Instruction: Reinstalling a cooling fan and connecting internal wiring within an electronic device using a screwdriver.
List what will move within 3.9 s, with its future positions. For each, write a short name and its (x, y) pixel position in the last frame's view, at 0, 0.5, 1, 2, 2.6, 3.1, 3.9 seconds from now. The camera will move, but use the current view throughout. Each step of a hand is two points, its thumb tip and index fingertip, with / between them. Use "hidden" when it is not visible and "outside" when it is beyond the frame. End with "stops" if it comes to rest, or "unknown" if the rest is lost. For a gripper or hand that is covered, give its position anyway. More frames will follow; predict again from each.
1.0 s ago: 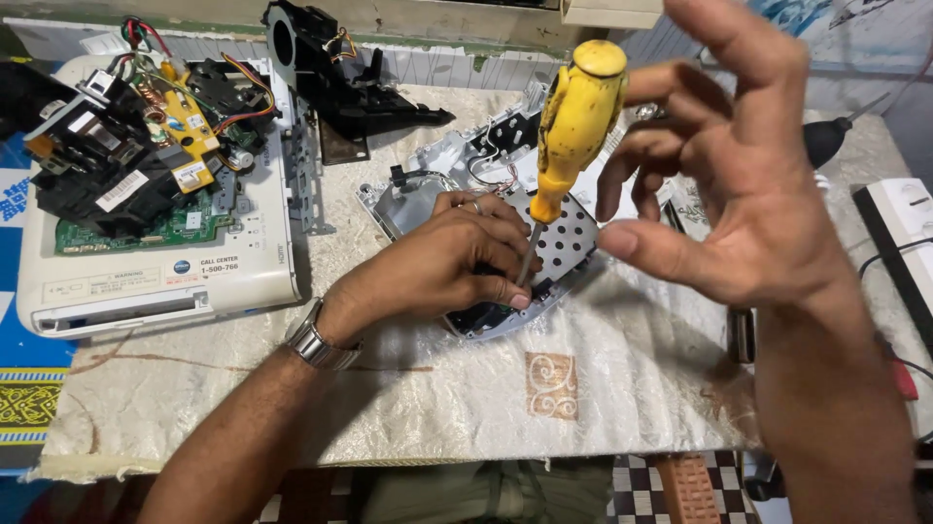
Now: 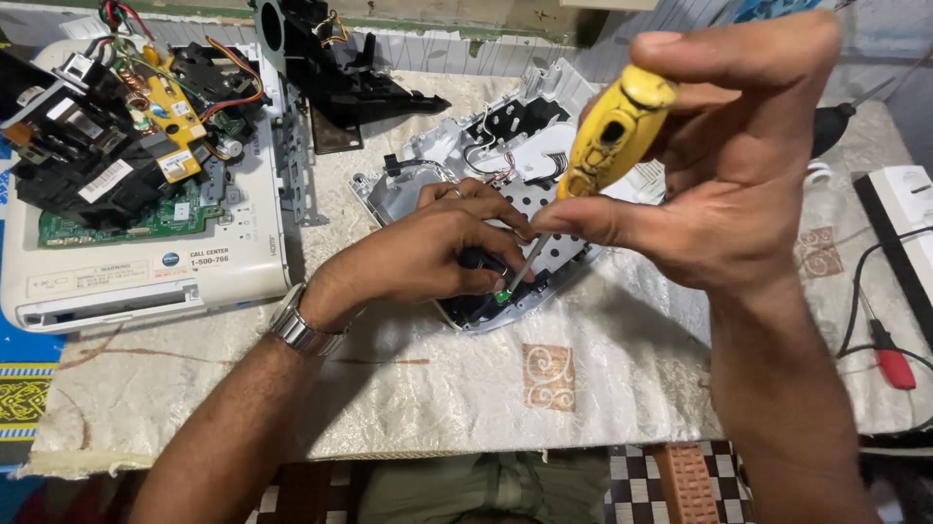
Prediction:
yellow-handled screwdriver: (601, 157) (602, 175) (602, 184) (607, 204) (610, 155) (588, 161) (597, 123)
right hand: (562, 224)/(676, 51) (590, 228)/(630, 101) (661, 179)/(613, 74) (622, 246)/(643, 144) (569, 229)/(639, 83) (541, 207)/(633, 66) (536, 168)/(659, 13)

